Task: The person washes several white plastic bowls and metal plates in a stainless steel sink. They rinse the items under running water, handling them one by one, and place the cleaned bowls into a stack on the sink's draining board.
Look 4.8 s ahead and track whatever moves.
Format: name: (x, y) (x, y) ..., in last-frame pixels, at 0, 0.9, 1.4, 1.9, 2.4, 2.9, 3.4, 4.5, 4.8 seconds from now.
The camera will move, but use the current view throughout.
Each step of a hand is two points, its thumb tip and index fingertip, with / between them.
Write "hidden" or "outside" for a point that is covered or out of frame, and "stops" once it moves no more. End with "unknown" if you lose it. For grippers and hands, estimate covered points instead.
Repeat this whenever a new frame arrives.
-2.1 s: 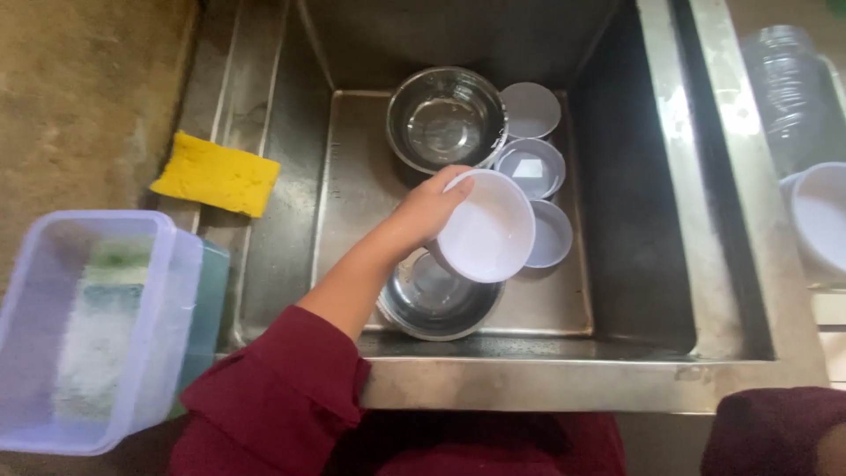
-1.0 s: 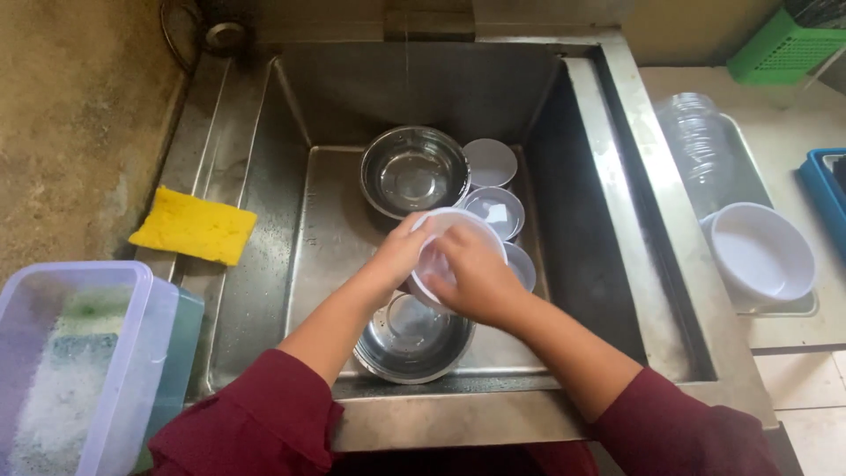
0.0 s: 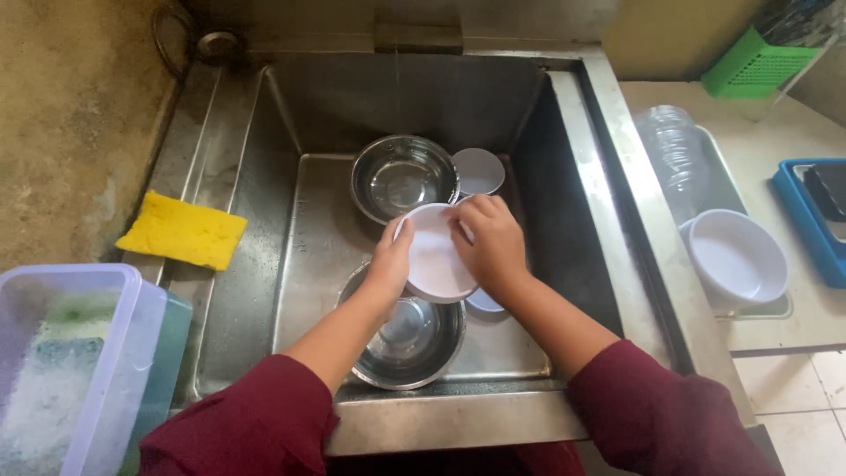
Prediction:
stack of white plastic bowls: (438, 255) (450, 277) (448, 279) (451, 283) (450, 282) (451, 285) (451, 290) (453, 300) (453, 301)
white plastic bowl: (439, 253) (452, 274) (450, 276) (454, 281) (453, 281) (455, 284) (458, 287) (459, 298) (462, 299)
left hand: (415, 220)/(425, 216) (432, 230)/(434, 229) (439, 225)/(436, 229) (440, 218)/(436, 234) (428, 211)/(444, 239) (436, 219)/(451, 245) (435, 225)/(447, 250) (440, 227)/(462, 253) (438, 222)/(464, 252)
right hand: (454, 228)/(446, 214) (448, 240)/(464, 228) (454, 236)/(462, 231) (452, 234)/(463, 230) (450, 232)/(457, 229) (448, 232)/(455, 232) (444, 242)/(457, 236) (435, 246)/(441, 246) (434, 245)/(443, 247)

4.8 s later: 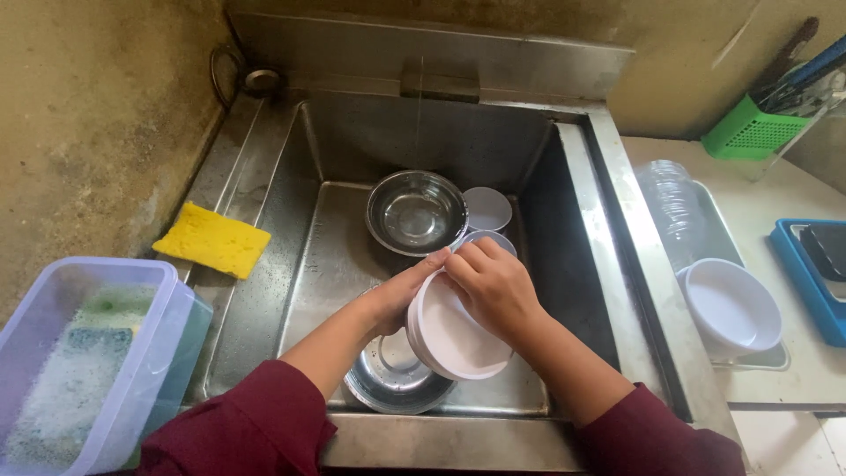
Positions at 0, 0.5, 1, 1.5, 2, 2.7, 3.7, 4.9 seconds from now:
stack of white plastic bowls: (457, 324) (457, 323) (457, 324) (457, 325) (460, 299) (438, 252) (426, 241) (419, 235)
white plastic bowl: (465, 323) (467, 322) (470, 323) (470, 323) (475, 272) (470, 250) (521, 204) (501, 378)
white plastic bowl: hidden hidden hidden hidden (461, 296) (438, 239) (428, 231) (420, 229)
left hand: (448, 248)/(470, 279) (451, 257)/(463, 275) (455, 261)/(462, 271) (455, 261)/(464, 270) (438, 244)/(453, 262) (417, 228)/(416, 220) (397, 221)/(397, 222) (393, 224)/(384, 213)
right hand: (442, 270)/(451, 272) (445, 268)/(453, 270) (445, 266)/(455, 271) (451, 265)/(461, 274) (505, 231)/(526, 236) (493, 241)/(489, 232) (553, 221)/(560, 199) (511, 336)/(505, 333)

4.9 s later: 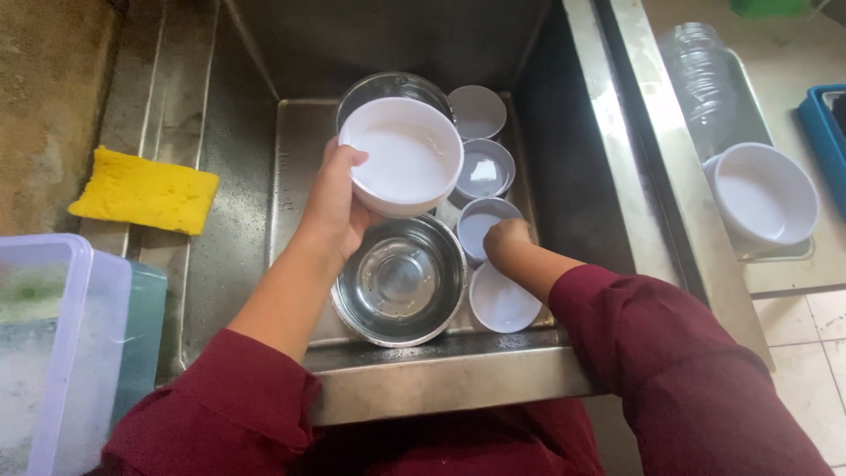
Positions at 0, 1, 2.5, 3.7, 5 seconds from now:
stack of white plastic bowls: (400, 156) (406, 162) (351, 132) (278, 104) (372, 151)
white plastic bowl: (400, 149) (407, 157) (350, 123) (275, 94) (372, 146)
left hand: (366, 147)/(354, 133) (377, 149)/(366, 132) (312, 124)/(308, 127) (230, 101)/(240, 118) (339, 136)/(329, 118)
right hand: (512, 252)/(506, 249) (516, 257)/(513, 260) (447, 246)/(455, 233) (430, 166)/(443, 147) (428, 126)/(429, 126)

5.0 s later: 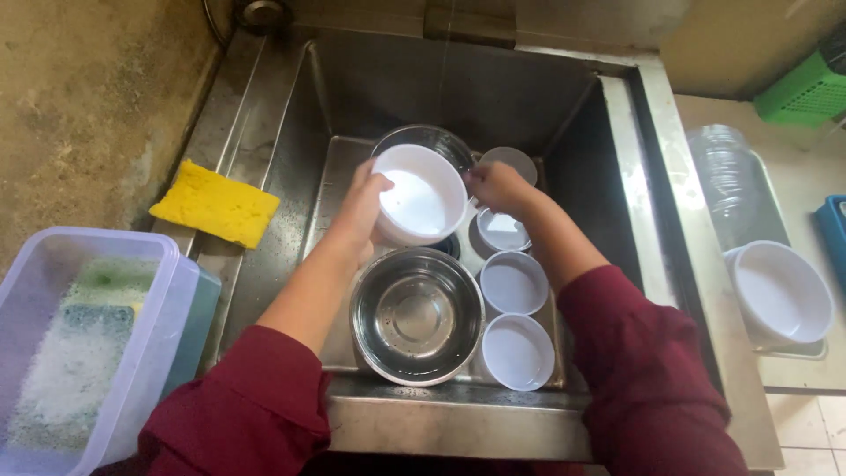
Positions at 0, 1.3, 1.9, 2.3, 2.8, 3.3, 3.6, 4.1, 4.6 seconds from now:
stack of white plastic bowls: (418, 194) (466, 266) (475, 231) (477, 235) (468, 243) (465, 245) (464, 229) (457, 219) (474, 247)
white plastic bowl: (419, 190) (468, 264) (476, 229) (477, 233) (468, 242) (466, 244) (467, 235) (462, 230) (477, 246)
left hand: (393, 177)/(384, 160) (454, 225)/(469, 211) (453, 213)/(457, 185) (451, 218)/(450, 189) (443, 219)/(447, 196) (446, 227)/(448, 202) (441, 223)/(435, 181) (439, 218)/(428, 172) (460, 230)/(450, 206)
right hand: (467, 178)/(466, 177) (467, 221)/(467, 207) (507, 189)/(503, 180) (511, 185)/(506, 181) (491, 194)/(495, 192) (478, 197)/(493, 205) (480, 194)/(493, 200) (476, 202)/(487, 199) (480, 205)/(488, 200)

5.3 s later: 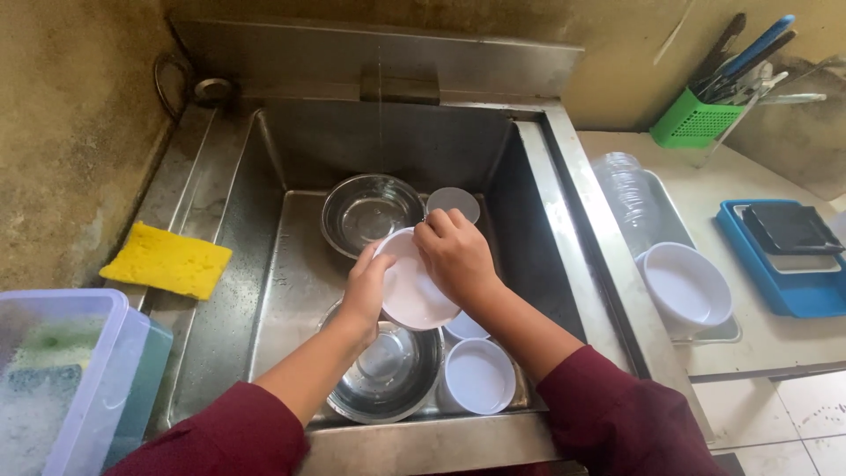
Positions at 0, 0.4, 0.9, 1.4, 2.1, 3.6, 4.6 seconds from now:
stack of white plastic bowls: (416, 280) (416, 282) (420, 280) (417, 280) (423, 278) (357, 238) (355, 249)
white plastic bowl: (418, 279) (417, 279) (423, 278) (419, 279) (430, 275) (395, 221) (390, 263)
left hand: (399, 252)/(400, 238) (394, 252)/(394, 244) (408, 250)/(403, 244) (380, 229)/(403, 243) (398, 229)/(407, 239) (331, 219)/(326, 224) (345, 231)/(328, 237)
right hand: (418, 236)/(421, 237) (419, 239)/(423, 243) (422, 237)/(423, 228) (422, 234)/(426, 233) (431, 224)/(435, 224) (410, 255)/(404, 221) (386, 301)/(392, 268)

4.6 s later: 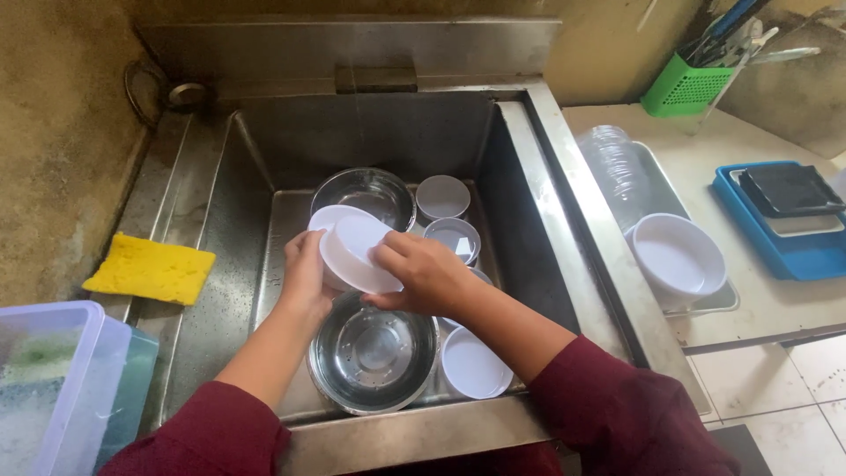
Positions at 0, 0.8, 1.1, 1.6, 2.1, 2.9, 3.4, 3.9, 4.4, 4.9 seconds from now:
stack of white plastic bowls: (338, 245) (355, 248) (349, 245) (350, 237) (350, 236) (374, 248) (387, 273) (388, 276) stops
white plastic bowl: (366, 255) (390, 203) (468, 205) (452, 214) (450, 209) stops
left hand: (324, 227)/(311, 234) (329, 225)/(314, 230) (341, 229)/(305, 230) (346, 222)/(318, 224) (346, 220)/(323, 221) (362, 243)/(341, 222) (368, 266)/(374, 229) (363, 256)/(376, 228) (367, 258)/(376, 235) (367, 258)/(378, 236)
right hand: (371, 294)/(373, 260) (401, 233)/(420, 213) (489, 188)/(497, 190) (483, 212)/(481, 201) (477, 216)/(479, 213) (416, 195)/(412, 191) (399, 242)/(394, 225) (398, 234)/(400, 225) (391, 234)/(396, 232) (386, 239)/(392, 233)

